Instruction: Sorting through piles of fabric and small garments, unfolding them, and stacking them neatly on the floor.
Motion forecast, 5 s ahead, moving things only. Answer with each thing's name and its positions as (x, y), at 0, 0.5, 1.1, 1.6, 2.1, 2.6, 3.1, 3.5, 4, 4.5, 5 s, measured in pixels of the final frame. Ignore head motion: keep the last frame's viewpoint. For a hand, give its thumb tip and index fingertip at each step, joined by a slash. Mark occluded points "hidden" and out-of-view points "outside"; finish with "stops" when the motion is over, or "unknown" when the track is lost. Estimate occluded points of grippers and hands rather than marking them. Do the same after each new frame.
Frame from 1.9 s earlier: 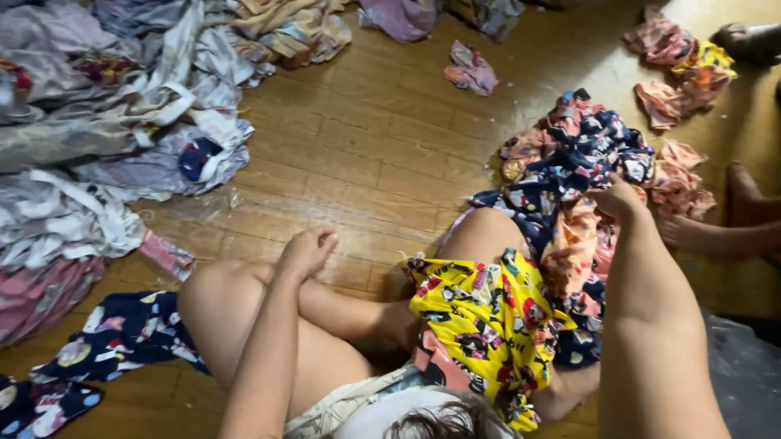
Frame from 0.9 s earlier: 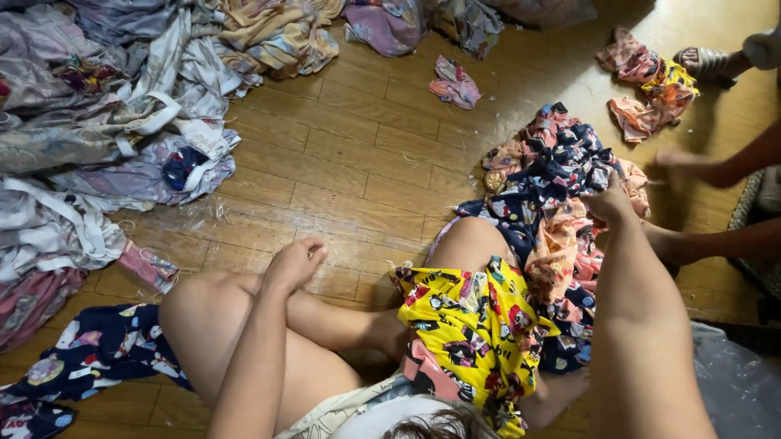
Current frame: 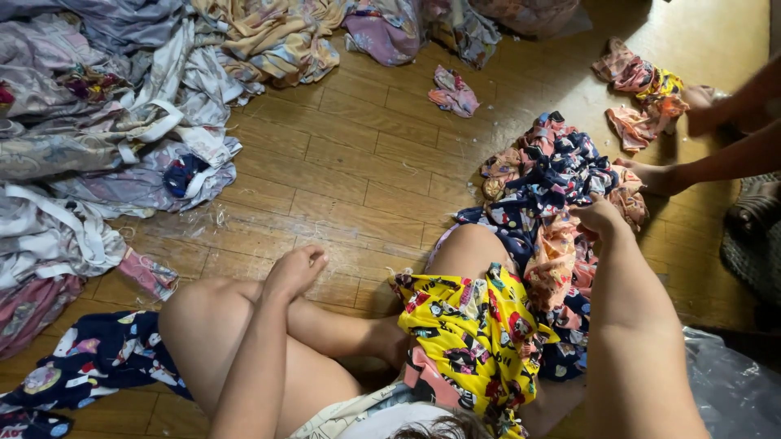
peach bear-print shirt: hidden (586, 62) (586, 62) (586, 62) (586, 62) (531, 105) (416, 123) (416, 113) (386, 224) (366, 244) (313, 245)
pink garment with black print: hidden hidden hidden hidden (619, 131) (565, 103) (510, 101) (517, 114) stops
left hand: (323, 260)/(321, 255) (323, 259)/(322, 255) (325, 260)/(321, 256) (325, 260)/(321, 255) (323, 259)/(317, 252) (326, 232)/(320, 224) (325, 230)/(320, 221) (320, 226)/(319, 221) (358, 248)/(335, 236) (301, 267)/(286, 303) (312, 254)/(303, 219)
right hand: (571, 213)/(590, 197) (563, 215)/(568, 215) (561, 222)/(568, 220) (559, 221)/(566, 220) (567, 198)/(570, 195) (527, 125)/(527, 115) (490, 124)/(501, 128) (441, 113)/(445, 115) (434, 175)/(437, 162) (433, 194)/(435, 190) (394, 242)/(394, 236)

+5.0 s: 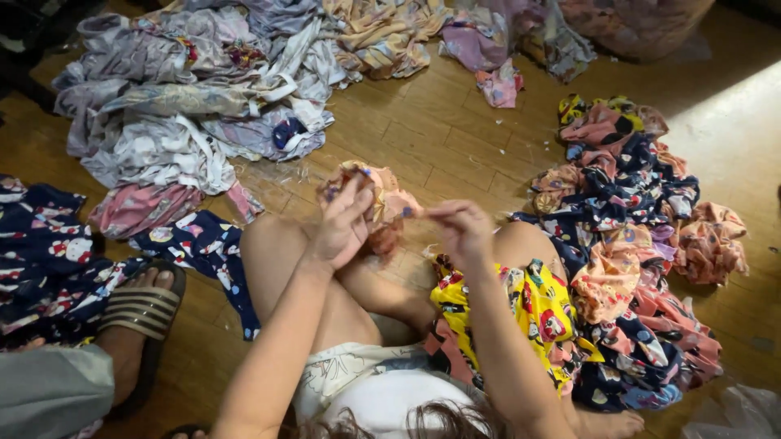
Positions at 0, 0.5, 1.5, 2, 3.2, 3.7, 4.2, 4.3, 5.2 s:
peach bear-print shirt: (376, 205) (410, 205) (438, 214) (326, 236) (361, 211) (419, 143) (446, 104) (444, 111) (411, 192)
left hand: (371, 194)/(371, 169) (376, 220)/(365, 179) (429, 255)/(430, 228) (265, 212)/(260, 186) (291, 231)/(284, 209) (321, 151)/(325, 143) (366, 98)/(362, 72) (364, 132)/(363, 107) (369, 167)/(363, 144)
right hand: (445, 213)/(446, 207) (428, 218)/(425, 182) (449, 224)/(445, 183) (454, 168)/(458, 154) (433, 202)/(430, 155) (549, 187)/(551, 192) (535, 112)/(544, 83) (525, 133)/(531, 109) (577, 195)/(581, 194)

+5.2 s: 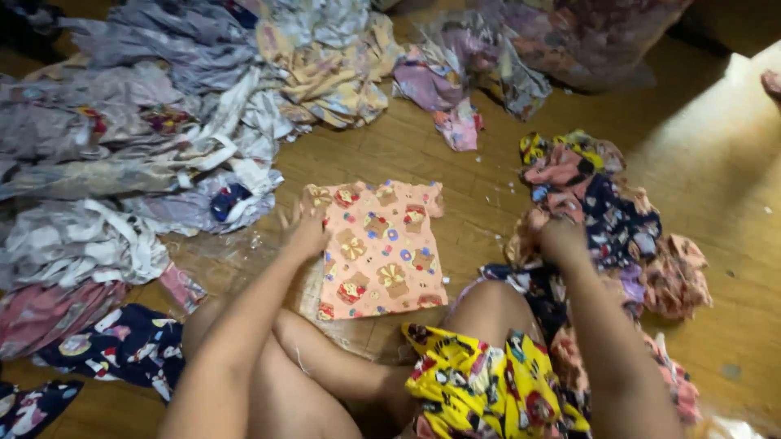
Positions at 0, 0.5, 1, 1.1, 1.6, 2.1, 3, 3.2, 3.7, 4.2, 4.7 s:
peach bear-print shirt: (379, 248) (398, 319) stops
peach bear-print pants: (537, 229) (592, 299) outside outside outside outside outside outside (471, 306) (394, 327) (398, 224)
left hand: (332, 226)/(324, 201) (568, 242)/(580, 181) outside/(432, 415) (382, 435)/(382, 428) (376, 317)/(394, 308) (363, 264)/(354, 262) (402, 337)/(444, 315) (439, 336)/(436, 280) (368, 328)/(390, 330) (384, 312)/(387, 287) (368, 217)/(366, 199)
right hand: (546, 234)/(550, 232) (597, 235)/(594, 188) (548, 301)/(539, 282) (593, 288)/(580, 265) (513, 321)/(542, 285) (560, 240)/(573, 235) (442, 431)/(512, 347) outside/(495, 385) (514, 149)/(531, 145) (411, 313)/(409, 307) (423, 230)/(435, 208)

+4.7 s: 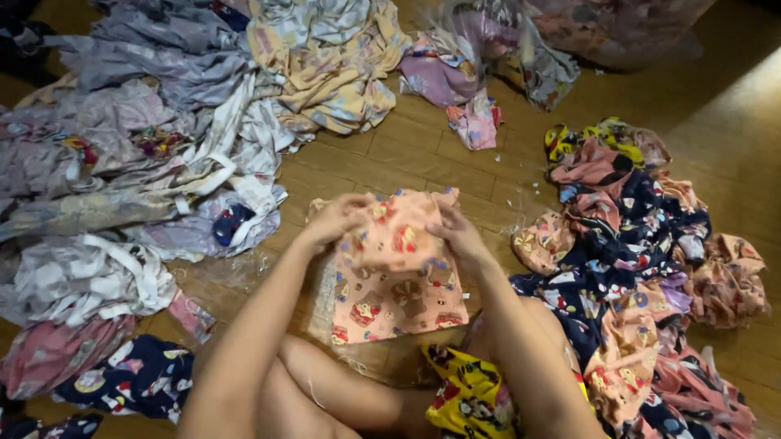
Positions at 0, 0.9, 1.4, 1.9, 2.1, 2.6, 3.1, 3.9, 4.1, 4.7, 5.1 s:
peach bear-print shirt: (398, 287) (385, 214) (404, 176) (411, 173) stops
peach bear-print garment: (542, 241) (542, 241) (542, 241) (542, 241) (524, 236) (594, 313) outside stops
peach bear-print shirt: (727, 282) (727, 282) (727, 282) (727, 282) (727, 282) (727, 282) (727, 282) outside (767, 256) (524, 402) (485, 384)
left hand: (366, 224)/(364, 203) (348, 209)/(333, 204) (392, 189)/(386, 170) (407, 267)/(405, 246) (430, 301)/(430, 280) (376, 340)/(380, 329) (335, 321)/(342, 314) (332, 310)/(339, 303) (333, 316)/(340, 310) (457, 376)/(451, 375) (439, 352)/(442, 355)
right hand: (426, 232)/(438, 206) (427, 207)/(430, 201) (437, 206)/(434, 195) (613, 239)/(609, 239) (532, 235)/(533, 235) (642, 293)/(622, 301) (686, 334)/(679, 337) outside outside (610, 395)/(602, 391) (557, 399)/(553, 392)

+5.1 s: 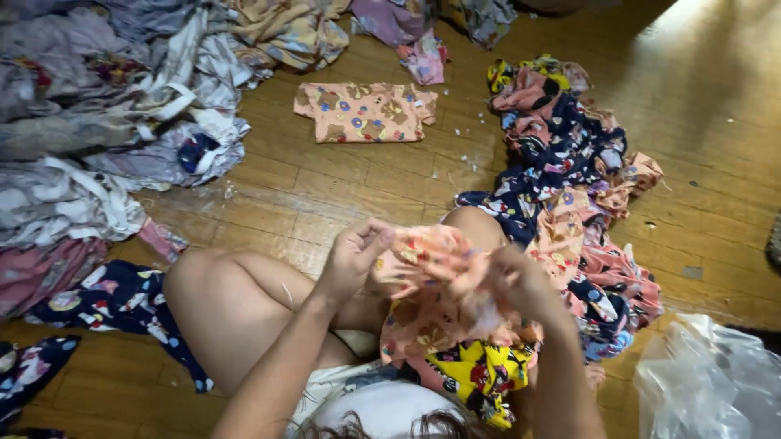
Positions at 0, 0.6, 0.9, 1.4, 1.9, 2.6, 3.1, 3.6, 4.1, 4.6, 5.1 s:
peach bear-print shirt: (433, 266) (339, 220) (346, 225) (328, 252) (251, 271) (234, 276) (243, 284) (326, 164) (352, 154) (355, 202) (349, 182)
left hand: (389, 233)/(393, 238) (347, 227)/(323, 169) (309, 278)/(298, 247) (325, 228)/(338, 254) (164, 300)/(160, 279) (314, 318)/(290, 306) (226, 310)/(224, 303) (254, 213)/(242, 201) (274, 178)/(262, 148) (295, 209)/(294, 201) (319, 183)/(313, 164)
right hand: (495, 277)/(492, 272) (374, 263)/(359, 259) (427, 170)/(424, 140) (353, 258)/(346, 248) (417, 125)/(419, 115) (322, 265)/(307, 261) (336, 251)/(333, 249) (433, 192)/(438, 189) (461, 149)/(458, 135) (410, 206)/(408, 208) (398, 149)/(402, 145)

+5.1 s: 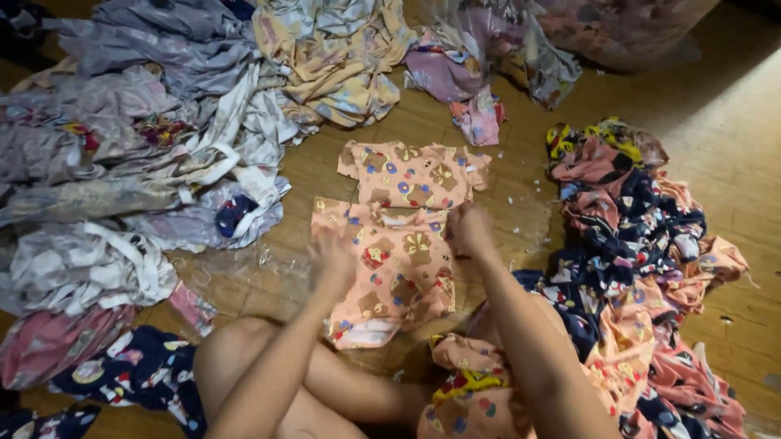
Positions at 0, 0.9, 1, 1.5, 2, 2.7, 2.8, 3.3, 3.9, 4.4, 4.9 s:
peach bear-print shirt: (414, 174) (415, 143) (412, 145) (413, 179) stops
peach bear-print shirt: (390, 268) (398, 246) (394, 245) (401, 263) stops
peach bear-print pants: (622, 345) (622, 345) (622, 345) (651, 325) outside outside outside outside (447, 429) outside outside
left hand: (357, 260)/(352, 238) (386, 256)/(394, 226) (394, 258)/(389, 222) (421, 380)/(426, 376) (479, 395)/(487, 377) outside outside outside outside (118, 435)/(155, 411) outside
right hand: (443, 225)/(447, 220) (416, 171)/(419, 154) (428, 173)/(431, 154) (624, 306)/(649, 305) outside outside/(456, 397) outside (534, 405)/(536, 402) (387, 380)/(373, 331) outside (543, 323)/(547, 309)

